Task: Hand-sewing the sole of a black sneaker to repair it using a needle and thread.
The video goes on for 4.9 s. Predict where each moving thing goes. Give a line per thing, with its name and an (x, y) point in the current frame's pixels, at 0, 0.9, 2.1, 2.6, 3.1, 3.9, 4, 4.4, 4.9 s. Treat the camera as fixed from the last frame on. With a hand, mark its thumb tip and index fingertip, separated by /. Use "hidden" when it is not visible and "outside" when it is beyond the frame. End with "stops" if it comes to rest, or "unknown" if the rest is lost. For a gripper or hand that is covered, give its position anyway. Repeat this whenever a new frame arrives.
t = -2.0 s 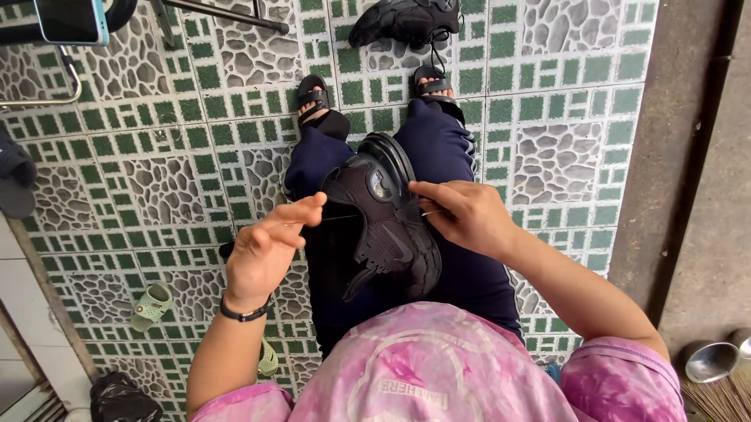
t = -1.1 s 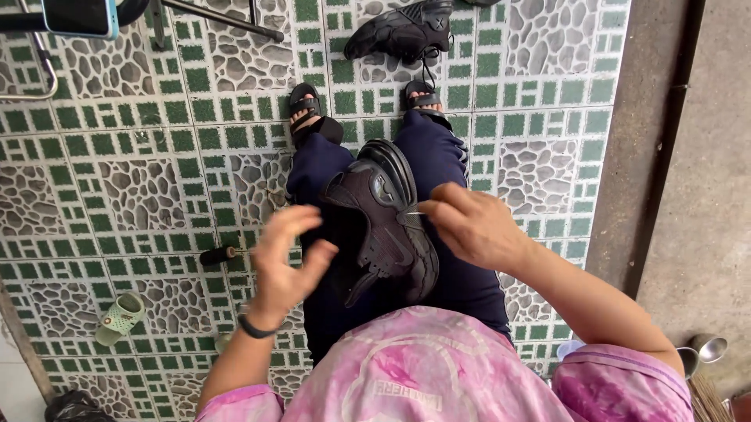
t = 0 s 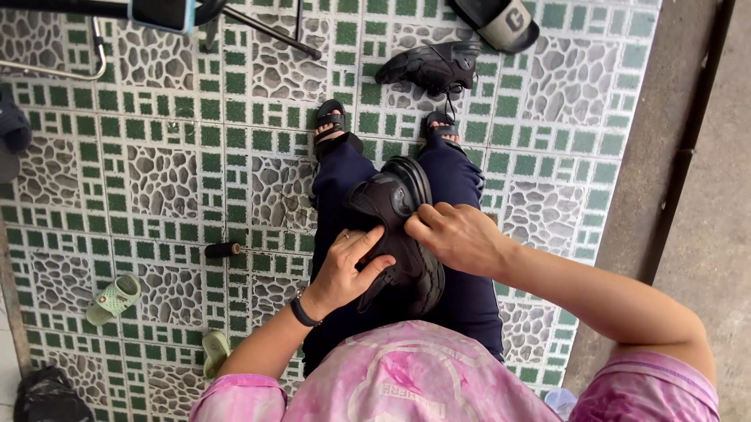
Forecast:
sewing awl needle: (413, 220) (416, 218) hidden (433, 272) (441, 230) (554, 219) (568, 217) (436, 236) (431, 225)
black thread: hidden hidden (460, 216) (429, 240) (441, 234) (457, 225) (464, 220) (351, 227) (324, 224)
left hand: (390, 255)/(385, 228) (386, 227)/(399, 216) (379, 226)/(394, 226) (353, 241)/(363, 238) (356, 237)/(364, 235) (279, 231)/(285, 200) (324, 231)/(323, 210) (292, 236)/(310, 251) (288, 206)/(293, 215)
right hand: (424, 228)/(415, 221) (427, 231)/(411, 217) (530, 231)/(496, 210) (428, 283)/(434, 287) (443, 225)/(443, 218) (653, 227)/(662, 218) (560, 223)/(562, 200) (439, 222)/(426, 199) (427, 228)/(422, 191)

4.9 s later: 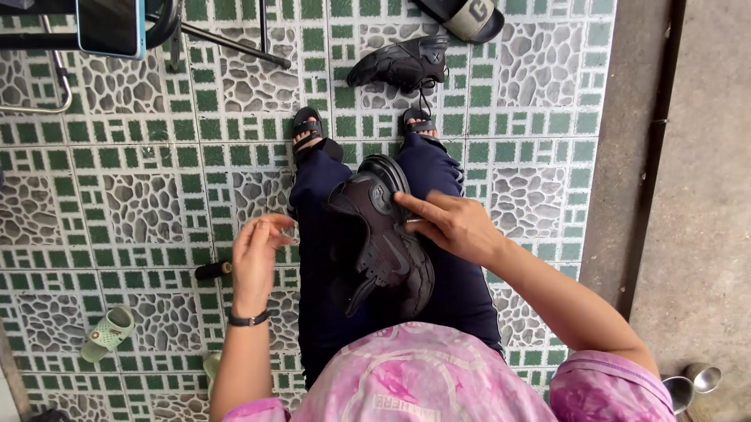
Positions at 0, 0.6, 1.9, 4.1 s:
left hand: (269, 219)/(275, 227) (372, 220)/(355, 221) (359, 254)/(353, 257) (349, 251)/(361, 246)
right hand: (410, 225)/(400, 189) (429, 212)/(397, 202) (411, 219)/(399, 201) (468, 238)/(439, 211)

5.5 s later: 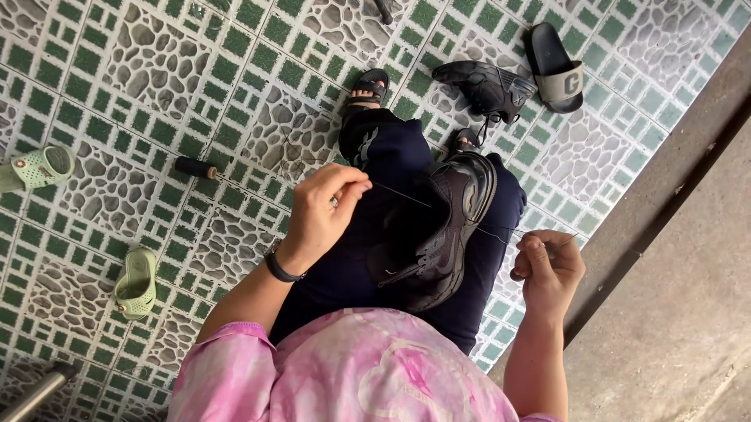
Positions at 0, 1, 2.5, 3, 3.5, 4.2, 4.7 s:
sewing awl needle: (522, 243) (538, 255) (481, 213) (477, 221) stops
black thread: (401, 195) (495, 237) hidden hidden hidden hidden hidden
left hand: (368, 181)/(368, 180) (439, 232)/(444, 230) (269, 247)/(272, 216) (431, 220)/(428, 192) (436, 222)/(438, 204) (441, 217)/(438, 205) (433, 210)/(416, 208)
right hand: (532, 241)/(532, 240) (529, 252)/(526, 249) (493, 223)/(484, 212) (500, 230)/(475, 210) (507, 234)/(476, 212) (503, 232)/(474, 215) (478, 230)/(480, 218)

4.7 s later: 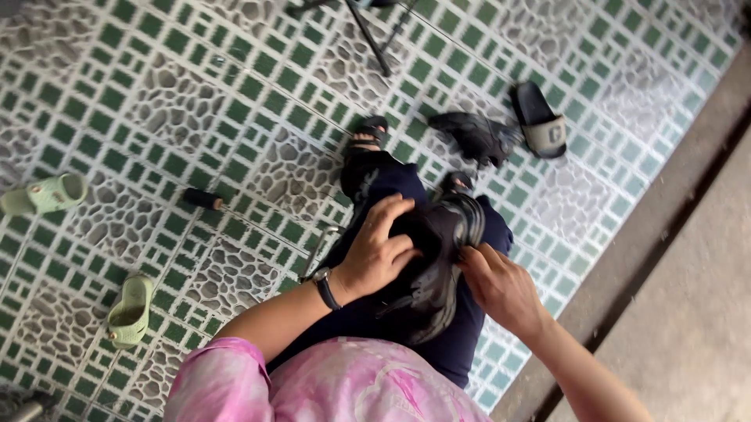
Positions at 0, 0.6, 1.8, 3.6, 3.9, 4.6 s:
black sneaker: (437, 267) (440, 269) (447, 255) hidden (384, 253) (414, 268)
black thread: hidden hidden hidden hidden (572, 285) (416, 254)
left hand: (422, 246)/(406, 244) (423, 252)/(432, 244) (440, 253)/(445, 246) unknown
right hand: (463, 267)/(466, 256) (461, 270)/(462, 255) (467, 265)/(470, 254) (546, 308)/(543, 302) (686, 326)/(690, 317) (482, 263)/(479, 239)

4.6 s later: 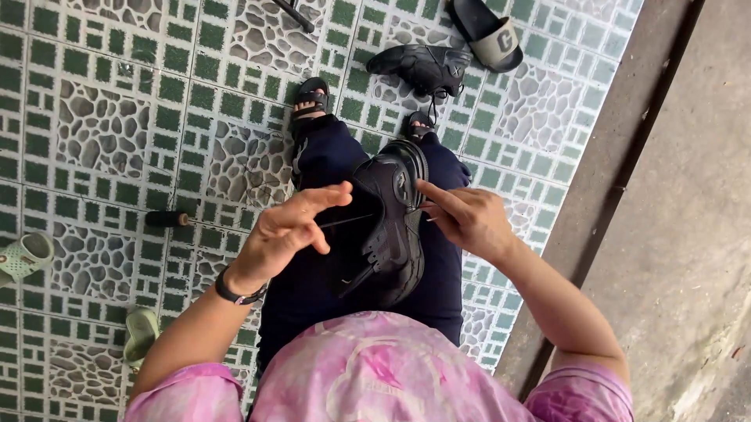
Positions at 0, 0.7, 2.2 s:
left hand: (319, 228)/(329, 249) (289, 172)/(304, 203) (402, 205)/(386, 150)
right hand: (431, 205)/(419, 183) (429, 199)/(410, 172) (421, 206)/(418, 206)

